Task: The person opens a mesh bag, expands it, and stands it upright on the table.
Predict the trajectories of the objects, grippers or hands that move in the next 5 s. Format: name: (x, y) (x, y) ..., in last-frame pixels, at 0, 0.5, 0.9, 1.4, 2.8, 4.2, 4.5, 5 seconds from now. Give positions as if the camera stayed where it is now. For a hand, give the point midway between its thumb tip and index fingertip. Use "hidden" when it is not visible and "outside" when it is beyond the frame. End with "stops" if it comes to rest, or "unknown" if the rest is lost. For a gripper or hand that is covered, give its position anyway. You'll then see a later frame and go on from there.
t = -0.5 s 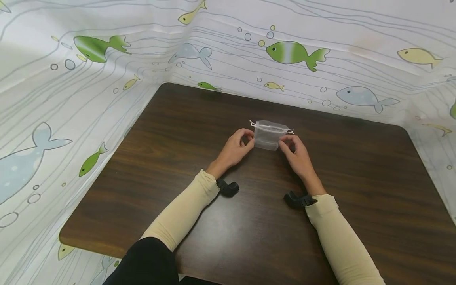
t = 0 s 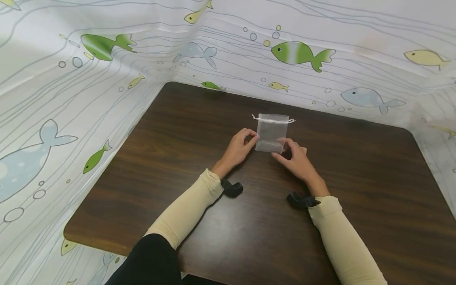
translucent white mesh drawstring bag: (271, 133) (267, 132) (273, 128) (272, 129) (270, 136) (268, 130) (262, 129) (277, 133)
right hand: (273, 147) (277, 147) (283, 146) (281, 146) (283, 147) (284, 134) (287, 135) (283, 136)

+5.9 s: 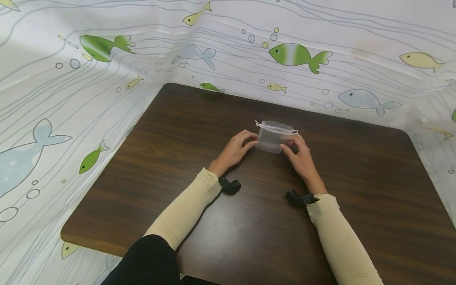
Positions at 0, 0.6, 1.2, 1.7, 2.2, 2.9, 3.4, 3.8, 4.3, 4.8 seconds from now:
left hand: (256, 140) (256, 140) (255, 137) (255, 138) (262, 140) (262, 139) (255, 140) (256, 141) (259, 141) (266, 131)

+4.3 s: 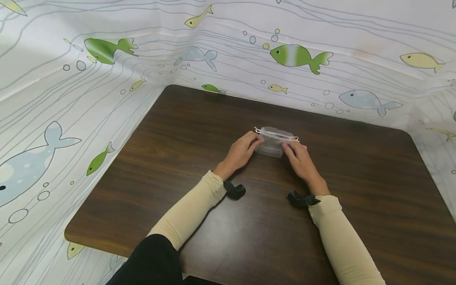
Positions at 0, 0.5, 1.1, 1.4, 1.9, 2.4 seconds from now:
left hand: (260, 141) (267, 131) (269, 142) (265, 143) (259, 128) (256, 140)

